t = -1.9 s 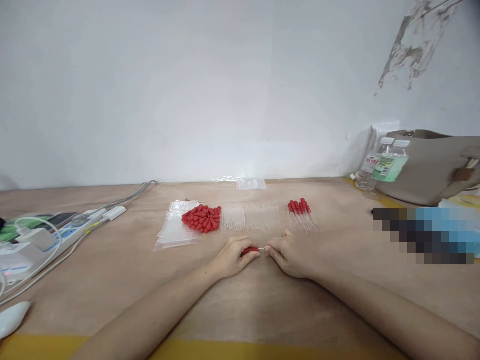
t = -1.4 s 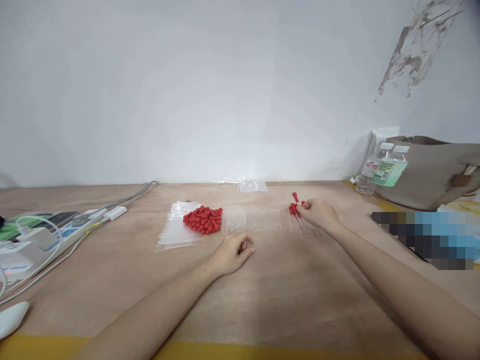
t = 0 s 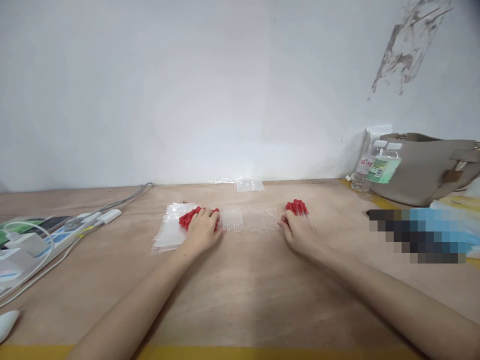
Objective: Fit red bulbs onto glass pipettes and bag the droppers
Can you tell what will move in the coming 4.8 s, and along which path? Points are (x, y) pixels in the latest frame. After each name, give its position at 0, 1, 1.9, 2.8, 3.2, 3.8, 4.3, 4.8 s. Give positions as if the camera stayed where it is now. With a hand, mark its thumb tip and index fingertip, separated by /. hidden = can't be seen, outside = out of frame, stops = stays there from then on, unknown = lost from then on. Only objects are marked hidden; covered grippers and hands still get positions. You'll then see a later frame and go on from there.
red rubber bulb: hidden (249, 246) (250, 245) (254, 244) (285, 202) (282, 208) stops
glass pipette: (281, 222) (277, 231) (268, 244) (269, 245) (293, 212) hidden hidden hidden
glass pipette: hidden hidden hidden hidden hidden hidden (278, 211) (274, 227)
left hand: (223, 228)/(219, 222) (251, 245)/(255, 247) (256, 247)/(257, 249) (255, 252)/(257, 235) (254, 251)/(254, 248) (254, 251)/(254, 248) (251, 243)/(249, 244) (204, 213)/(206, 212)
right hand: (281, 221)/(282, 224) (279, 231)/(275, 233) (271, 245)/(267, 247) (270, 243)/(272, 249) (291, 209)/(295, 216) (281, 216)/(283, 221) (281, 214)/(282, 218) (281, 232)/(274, 226)

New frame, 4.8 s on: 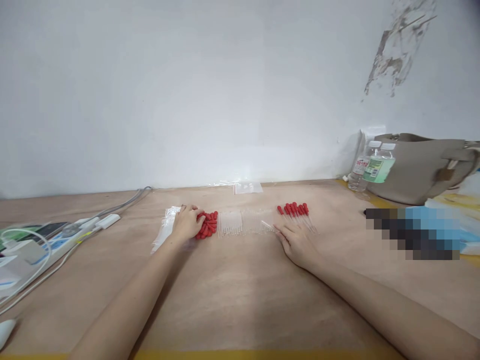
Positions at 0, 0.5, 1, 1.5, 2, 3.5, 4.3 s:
red rubber bulb: hidden (198, 212) (246, 232) (249, 236) (247, 240) (281, 193) hidden
glass pipette: (273, 228) (274, 230) (274, 230) (268, 237) (265, 243) (294, 204) hidden
left hand: (203, 216)/(205, 215) (203, 212)/(202, 211) (247, 231)/(246, 229) (252, 238)/(251, 233) (255, 242)/(255, 244) (251, 247)/(251, 244) (251, 247)/(251, 245)
right hand: (280, 233)/(273, 227) (281, 233)/(277, 235) (281, 233)/(276, 233) (274, 239)/(267, 239) (270, 247)/(266, 249) (293, 207)/(289, 210) (277, 214)/(279, 214)

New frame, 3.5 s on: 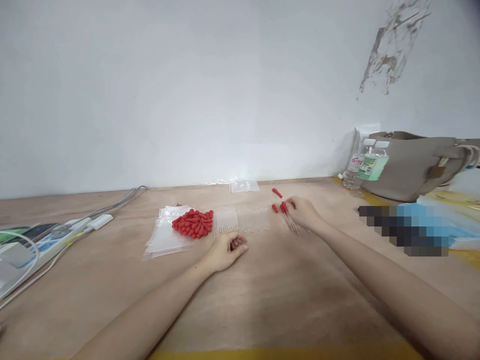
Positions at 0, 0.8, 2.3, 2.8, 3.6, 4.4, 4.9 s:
red rubber bulb: hidden hidden hidden (207, 214) (244, 234) (242, 244) (241, 246)
glass pipette: hidden hidden (276, 225) (274, 226) (262, 236) (260, 243) (259, 246)
left hand: (247, 246)/(247, 243) (247, 246)/(247, 244) (205, 224)/(207, 231) (206, 215)/(213, 215) (248, 241)/(250, 236) (248, 246)/(251, 241) (248, 250)/(249, 231)
right hand: (289, 205)/(285, 209) (273, 213)/(275, 213) (276, 230)/(271, 226) (276, 230)/(270, 226) (264, 240)/(256, 235) (264, 246)/(256, 245) (263, 246)/(261, 250)

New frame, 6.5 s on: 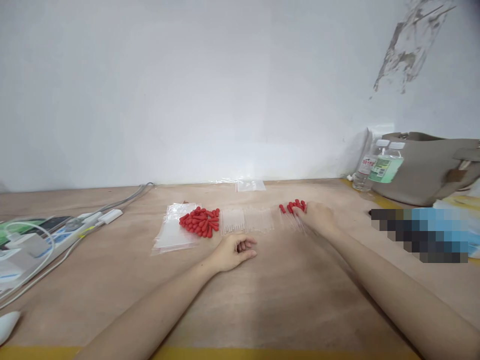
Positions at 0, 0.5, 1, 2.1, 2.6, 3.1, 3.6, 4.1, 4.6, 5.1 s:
red rubber bulb: hidden hidden hidden (205, 203) (249, 234) (248, 240) (247, 246) (249, 250) stops
glass pipette: hidden hidden (281, 230) (275, 234) (269, 234) (266, 242) (265, 246) (265, 250) stops
left hand: (256, 254)/(257, 245) (256, 253)/(258, 246) (217, 213)/(215, 214) (208, 197)/(210, 196) (254, 240)/(247, 237) (256, 243)/(255, 244) (256, 250)/(256, 252) (256, 253)/(256, 252) (255, 256)/(255, 255) (255, 253)/(255, 257)
right hand: (294, 209)/(304, 216) (276, 216)/(277, 220) (284, 232)/(278, 229) (283, 236)/(279, 238) (274, 236)/(271, 238) (271, 245)/(268, 248) (271, 246)/(267, 249) (266, 247)/(273, 258) (267, 252)/(273, 256) (273, 250)/(267, 251)

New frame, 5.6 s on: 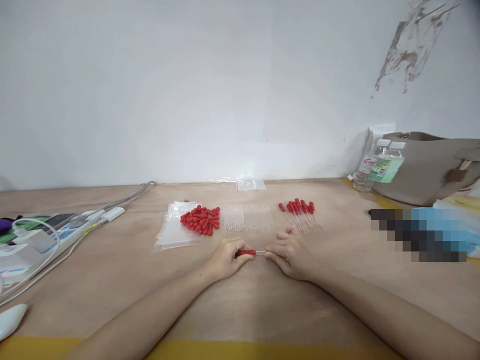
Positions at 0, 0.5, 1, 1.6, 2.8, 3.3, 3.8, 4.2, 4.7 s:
red rubber bulb: (247, 252) (247, 252) (247, 252) (308, 193) hidden (374, 247) (296, 200) hidden hidden
glass pipette: (265, 253) (264, 252) (265, 254) (319, 202) hidden (384, 271) (306, 217) hidden hidden
left hand: (253, 256)/(252, 255) (255, 257)/(254, 255) (254, 255)/(255, 257) (252, 256)/(252, 245) (253, 255)/(255, 249) (253, 256)/(255, 250) (254, 256)/(255, 251) (253, 256)/(255, 250) (232, 225)/(230, 227)
right hand: (269, 253)/(272, 259) (265, 249)/(269, 260) (268, 253)/(269, 257) (312, 201)/(314, 209) unknown

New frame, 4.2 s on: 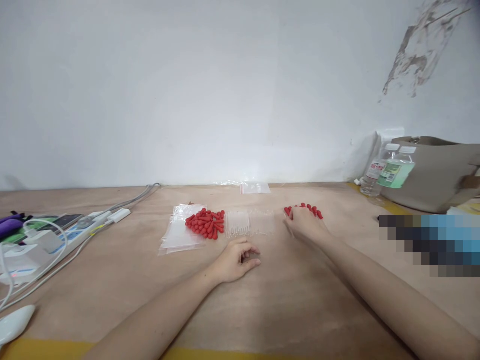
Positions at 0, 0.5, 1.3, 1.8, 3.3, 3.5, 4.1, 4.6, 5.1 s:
red rubber bulb: hidden hidden (222, 204) (249, 241) (249, 253) (263, 226) hidden hidden hidden
glass pipette: hidden (273, 228) (273, 241) (271, 240) (266, 254) (279, 234) hidden hidden hidden
left hand: (260, 262)/(261, 256) (238, 229)/(236, 231) (222, 207)/(223, 210) (254, 246)/(255, 243) (256, 256)/(257, 252) (251, 254)/(250, 237) (250, 252)/(248, 249) (230, 221)/(232, 223) (218, 213)/(223, 214)
right hand: (289, 217)/(292, 220) (281, 231)/(279, 233) (279, 246)/(272, 246) (277, 242)/(271, 243) (267, 252)/(268, 260) (282, 233)/(276, 236) (293, 215)/(300, 224) (275, 218)/(279, 219) (275, 220)/(276, 218)

